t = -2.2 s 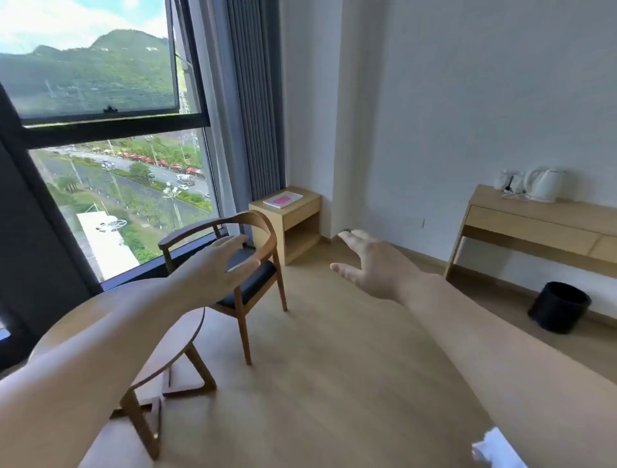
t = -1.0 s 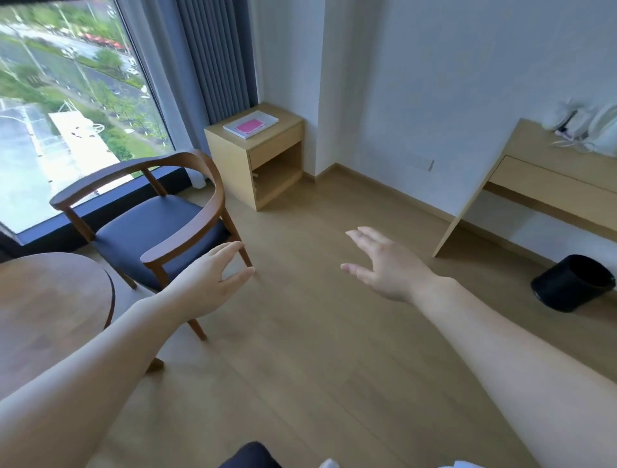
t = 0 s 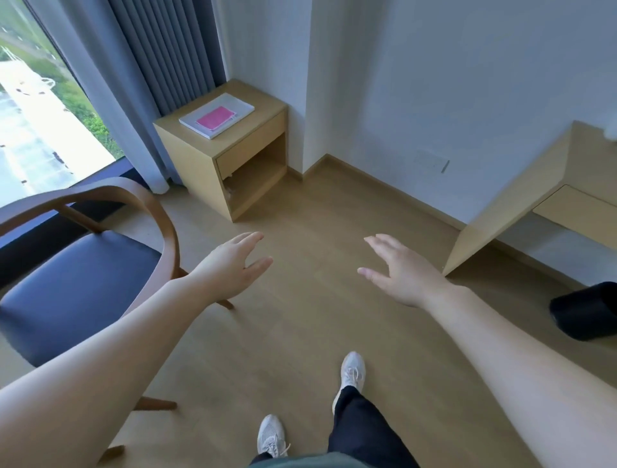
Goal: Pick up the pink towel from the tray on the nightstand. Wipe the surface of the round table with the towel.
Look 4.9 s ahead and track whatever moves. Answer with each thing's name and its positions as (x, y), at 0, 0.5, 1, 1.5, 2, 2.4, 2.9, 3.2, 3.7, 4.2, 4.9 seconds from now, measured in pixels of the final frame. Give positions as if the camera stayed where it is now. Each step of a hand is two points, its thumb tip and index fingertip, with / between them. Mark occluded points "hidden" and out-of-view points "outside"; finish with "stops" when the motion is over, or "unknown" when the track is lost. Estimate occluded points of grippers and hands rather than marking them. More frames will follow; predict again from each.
pink towel: (215, 118) (215, 118) (215, 118) (215, 118) (215, 118) (215, 118) (215, 118) (215, 118) (216, 120) (212, 111) outside
left hand: (272, 257)/(262, 231) (301, 191)/(285, 176) (261, 146)/(246, 139) (251, 104)/(240, 102) (252, 80)/(239, 81) (226, 82)/(211, 85) (196, 89)/(188, 90) (201, 106)/(194, 105) (205, 123)/(198, 120) (195, 114)/(196, 112) outside
right hand: (361, 266)/(365, 235) (365, 173)/(361, 154) (310, 122)/(304, 108) (288, 85)/(285, 75) (283, 64)/(274, 59) (250, 58)/(238, 52) (225, 70)/(218, 68) (224, 89)/(217, 90) (223, 112)/(218, 113) (220, 100)/(223, 102) outside

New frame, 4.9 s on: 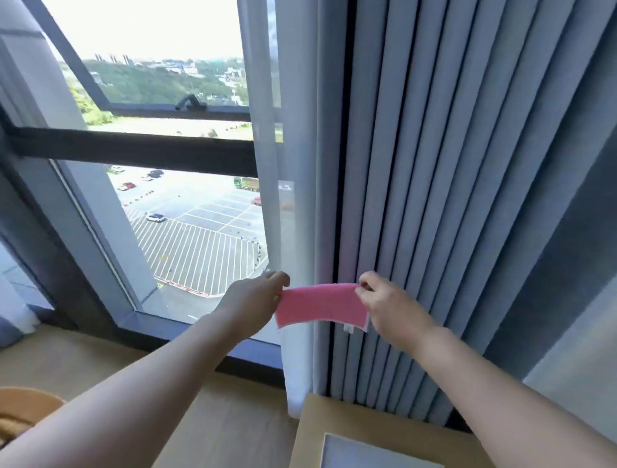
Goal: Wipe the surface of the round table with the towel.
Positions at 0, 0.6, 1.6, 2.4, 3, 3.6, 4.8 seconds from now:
pink towel: (322, 304) (104, 364) hidden hidden hidden hidden outside
left hand: (280, 290)/(286, 283) outside unknown
right hand: (372, 304)/(366, 303) (164, 319)/(161, 306) unknown

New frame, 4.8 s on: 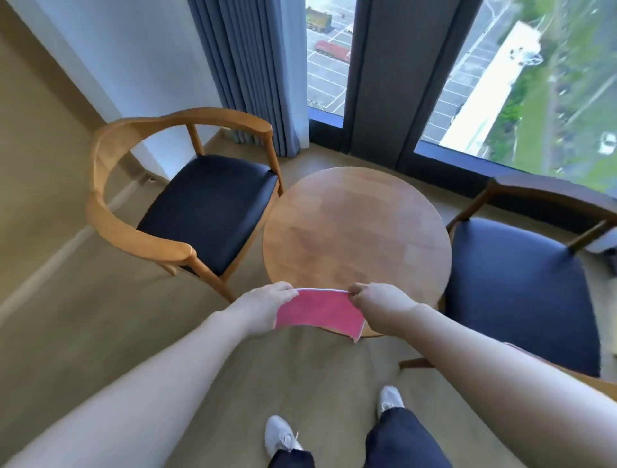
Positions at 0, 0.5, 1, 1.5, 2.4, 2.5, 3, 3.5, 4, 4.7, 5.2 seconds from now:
pink towel: (320, 311) (348, 303) (347, 309) (373, 286) (394, 245) (391, 252) (375, 307) (397, 293) (425, 252) (400, 259) (399, 244)
left hand: (277, 312)/(298, 289) (316, 285)/(325, 270) (313, 289)/(313, 271) (324, 279)/(324, 262) (342, 239)/(341, 223) (342, 239)/(341, 223) (341, 240)/(342, 224) (348, 241)/(348, 224) (354, 232)/(353, 215) (350, 231)/(351, 216) (350, 225)/(346, 209)
right hand: (372, 302)/(358, 302) (392, 295)/(383, 290) (335, 321)/(328, 300) (353, 290)/(360, 271) (374, 246)/(382, 231) (371, 254)/(380, 238) (355, 310)/(367, 290) (376, 293)/(389, 275) (411, 251)/(423, 237) (378, 258)/(390, 242) (379, 243)/(389, 228)

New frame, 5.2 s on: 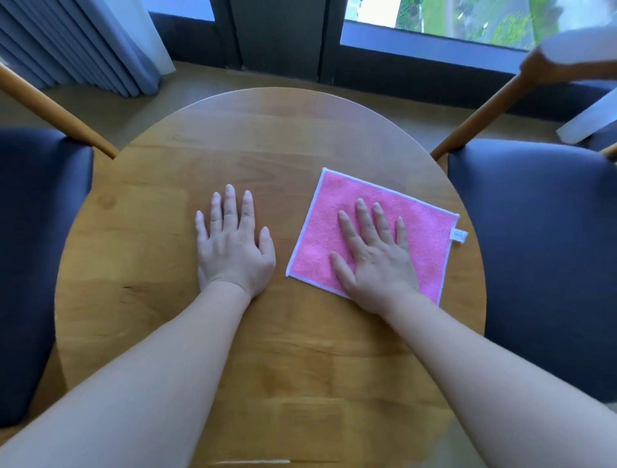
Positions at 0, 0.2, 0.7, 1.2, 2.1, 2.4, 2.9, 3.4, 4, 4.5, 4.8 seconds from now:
pink towel: (374, 243) (387, 192) (374, 152) (340, 228) (311, 126) (300, 136) (273, 228) (242, 422) (169, 418) (106, 318) (103, 268)
left hand: (262, 228)/(242, 191) (262, 229)/(241, 191) (262, 228)/(241, 191) (261, 230)/(241, 192) (260, 231)/(244, 200) (255, 226)/(238, 195) (161, 313)/(154, 275) (113, 444)/(107, 397) outside/(43, 459) outside (11, 452)/outside
right hand: (333, 253)/(345, 210) (348, 200)/(361, 162) (344, 149)/(357, 118) (300, 251)/(299, 206) (274, 125)/(282, 92) (262, 145)/(267, 110) (236, 250)/(237, 206) outside/(193, 409) outside/(114, 415) (62, 359)/(56, 307) (53, 305)/(51, 257)

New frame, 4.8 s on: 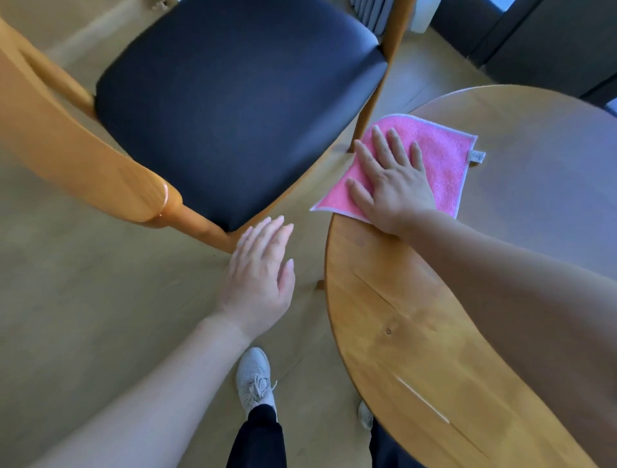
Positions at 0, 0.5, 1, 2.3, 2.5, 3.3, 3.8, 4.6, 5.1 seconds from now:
pink towel: (400, 176) (439, 279) (518, 206) (418, 158) (387, 205) (375, 192) (435, 125) (564, 125) outside
left hand: (287, 259)/(286, 226) (345, 245)/(335, 217) (393, 211)/(388, 180) (322, 200)/(314, 168) (314, 212)/(307, 179) (299, 213)/(292, 187) (351, 159)/(347, 133) (456, 149)/(456, 122) (510, 180)/(505, 155)
right hand: (352, 177)/(361, 140) (402, 302)/(397, 253) (475, 212)/(481, 173) (373, 162)/(379, 127) (336, 220)/(336, 182) (332, 207)/(343, 204) (397, 121)/(408, 128) (545, 96)/(543, 104) outside

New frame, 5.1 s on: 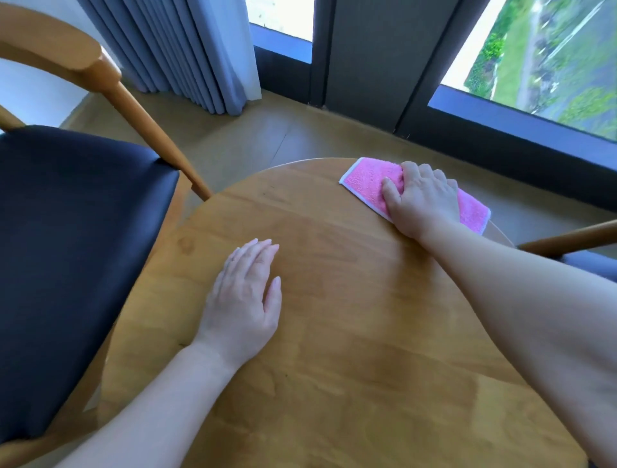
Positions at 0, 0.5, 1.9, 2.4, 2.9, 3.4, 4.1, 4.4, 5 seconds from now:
pink towel: (416, 198) (472, 233) outside outside outside outside outside outside outside
left hand: (275, 279)/(271, 247) (325, 303)/(316, 269) outside/(341, 431) outside outside outside outside outside outside
right hand: (389, 178)/(403, 173) (450, 211)/(467, 201) outside outside outside outside outside outside outside

